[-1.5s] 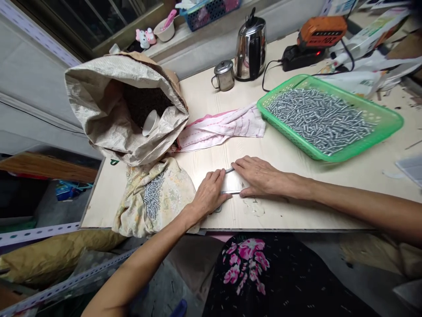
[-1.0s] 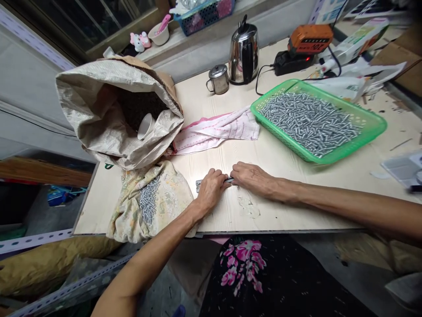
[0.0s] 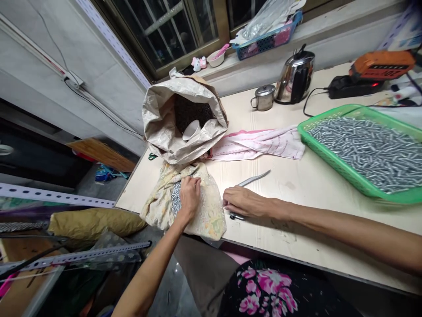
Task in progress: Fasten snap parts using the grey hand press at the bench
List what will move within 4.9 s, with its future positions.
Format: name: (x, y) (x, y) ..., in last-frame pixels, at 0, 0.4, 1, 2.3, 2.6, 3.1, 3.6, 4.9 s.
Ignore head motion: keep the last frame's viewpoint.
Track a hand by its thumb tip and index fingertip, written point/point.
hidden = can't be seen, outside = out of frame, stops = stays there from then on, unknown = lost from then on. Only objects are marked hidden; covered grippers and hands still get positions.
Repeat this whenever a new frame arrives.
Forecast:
grey metal hand press pliers: (245, 194) (257, 193) (249, 199) (248, 199) (248, 199) (257, 201) (260, 197) (248, 204)
left hand: (202, 182)/(203, 181) (199, 173)/(199, 177) (235, 204)/(233, 207) (240, 208)/(231, 216) (240, 207)/(231, 214) (260, 209)/(264, 189) (262, 200)/(260, 195) (188, 190)/(190, 192)
right hand: (227, 205)/(229, 207) (333, 139)/(319, 138) (259, 203)/(260, 207) (263, 211)/(255, 178) (264, 206)/(255, 182) (268, 214)/(259, 185) (270, 197)/(271, 196) unknown

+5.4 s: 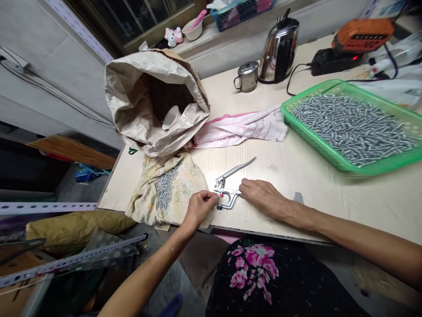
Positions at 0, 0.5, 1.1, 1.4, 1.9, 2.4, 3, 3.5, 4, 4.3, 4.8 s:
grey metal hand press pliers: (231, 189) (232, 188) (232, 189) (231, 189) (242, 187) (242, 182) (227, 186) (224, 185) (226, 189) stops
left hand: (219, 196)/(219, 199) (223, 198)/(217, 205) (223, 199)/(218, 205) (222, 198)/(217, 206) (245, 198)/(246, 175) (248, 184)/(242, 180) (269, 219)/(261, 191) (174, 185)/(177, 185) (173, 183)/(176, 185) (176, 183)/(178, 188) (217, 198)/(216, 200)
right hand: (242, 193)/(244, 197) (243, 191)/(245, 196) (247, 197)/(238, 169) (246, 191)/(239, 176) (254, 201)/(248, 177) (253, 181)/(253, 183) (232, 171)/(231, 171) (206, 193)/(206, 196) (289, 161)/(278, 150) (236, 195)/(236, 198) (240, 191)/(241, 198)

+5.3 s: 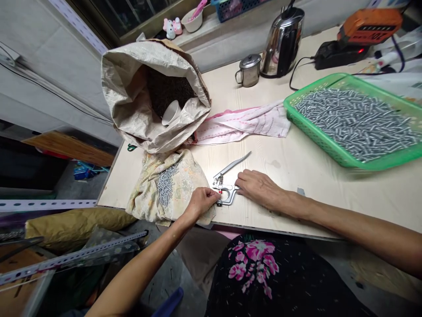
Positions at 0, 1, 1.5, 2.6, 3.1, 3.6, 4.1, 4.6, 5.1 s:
grey metal hand press pliers: (229, 185) (231, 184) (243, 179) (230, 180) (233, 177) (237, 183) stops
left hand: (220, 195)/(217, 202) (228, 194)/(224, 188) (246, 183)/(244, 178) (209, 203)/(212, 200) (177, 174)/(179, 176) (210, 188)/(213, 186) (230, 191)/(226, 195) (231, 193)/(226, 199) (233, 196)/(224, 203)
right hand: (238, 190)/(240, 188) (245, 187)/(236, 172) (252, 179)/(255, 179) (220, 196)/(224, 201) (227, 196)/(231, 201) (335, 120)/(317, 94) (251, 185)/(253, 189) (254, 184)/(255, 190) (247, 190)/(241, 165)

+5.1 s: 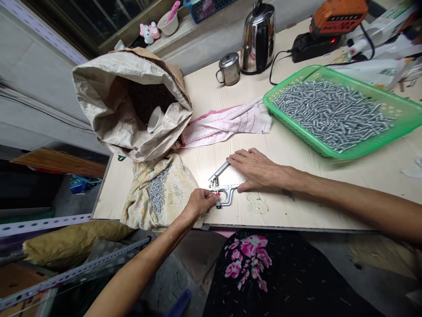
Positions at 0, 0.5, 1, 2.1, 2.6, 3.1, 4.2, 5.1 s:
grey metal hand press pliers: (227, 184) (226, 183) (237, 176) (225, 183) (224, 184) (226, 187) (221, 187) (222, 188)
left hand: (222, 197)/(215, 205) (224, 192)/(218, 185) (241, 186)/(238, 166) (268, 211)/(259, 183) (268, 214)/(258, 192) (165, 183)/(166, 184) (211, 198)/(210, 198) (215, 199)/(214, 204)
right hand: (235, 189)/(228, 166) (233, 185)/(225, 171) (250, 185)/(242, 168) (227, 162)/(226, 163) (205, 192)/(205, 194) (281, 152)/(276, 144) (235, 187)/(237, 194) (237, 187)/(236, 195)

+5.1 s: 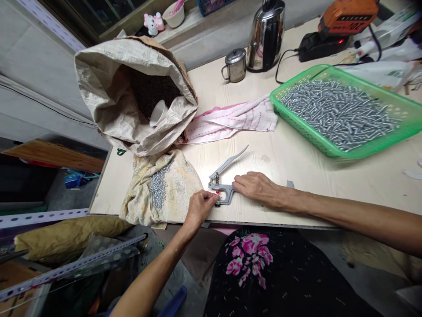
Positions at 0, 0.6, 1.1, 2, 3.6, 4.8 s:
grey metal hand press pliers: (226, 185) (227, 183) (227, 182) (238, 175) (223, 185) (226, 183)
left hand: (218, 195)/(217, 200) (218, 195)/(215, 203) (213, 191)/(211, 200) (241, 177)/(237, 175) (166, 176)/(168, 179) (175, 175)/(177, 177)
right hand: (241, 184)/(240, 191) (242, 190)/(229, 160) (240, 184)/(237, 167) (246, 172)/(249, 174) (274, 161)/(266, 154) (238, 185)/(240, 189)

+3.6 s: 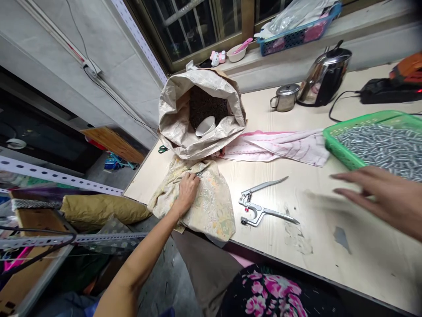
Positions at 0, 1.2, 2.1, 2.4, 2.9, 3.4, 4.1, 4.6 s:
grey metal hand press pliers: (258, 206) (259, 205) (259, 206) (261, 206) (260, 205) (259, 204) (261, 202) (274, 200)
left hand: (198, 181)/(198, 184) (208, 182)/(208, 184) (247, 213)/(243, 214) (249, 213)/(244, 215) (248, 212)/(242, 217) (255, 214)/(243, 219) (254, 208)/(249, 206) (275, 210)/(277, 193)
right hand: (327, 197)/(316, 188) (273, 211)/(275, 217) (277, 211)/(276, 220) (279, 213)/(277, 221) (278, 212)/(278, 220) (274, 216)/(268, 186) (275, 209)/(268, 193) (284, 210)/(286, 197)

